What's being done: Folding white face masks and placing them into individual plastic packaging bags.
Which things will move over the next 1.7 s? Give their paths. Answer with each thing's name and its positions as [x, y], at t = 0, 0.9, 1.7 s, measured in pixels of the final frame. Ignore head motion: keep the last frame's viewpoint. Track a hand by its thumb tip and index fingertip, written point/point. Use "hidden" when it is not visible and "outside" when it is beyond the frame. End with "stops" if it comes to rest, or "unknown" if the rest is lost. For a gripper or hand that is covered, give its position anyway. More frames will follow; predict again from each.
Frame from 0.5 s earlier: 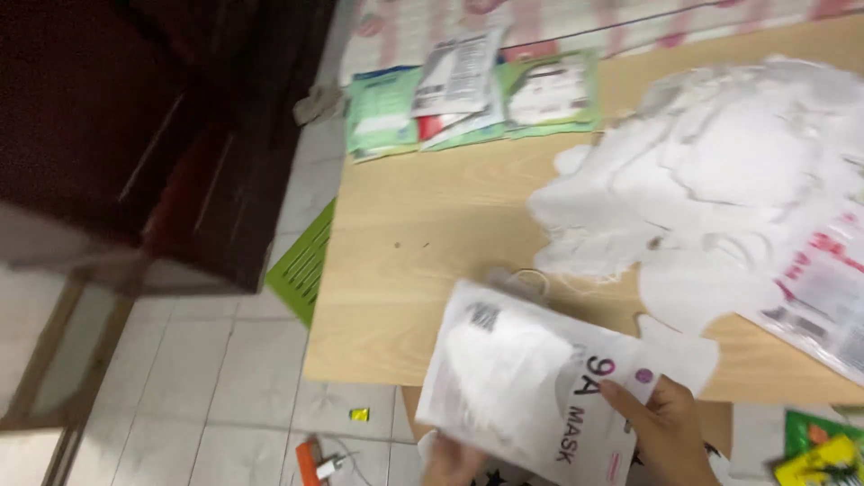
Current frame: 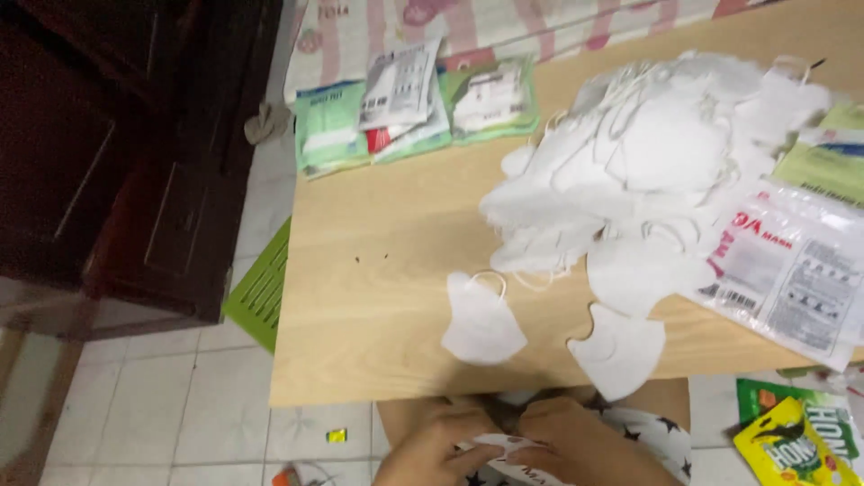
white 9A mask package with purple lettering: [513, 462] [515, 455] [497, 403]
left hand: [485, 452]/[495, 432] [477, 442]/[472, 439] [426, 386]/[436, 376]
right hand: [517, 459]/[533, 454] [567, 450]/[575, 450] [566, 436]/[555, 396]

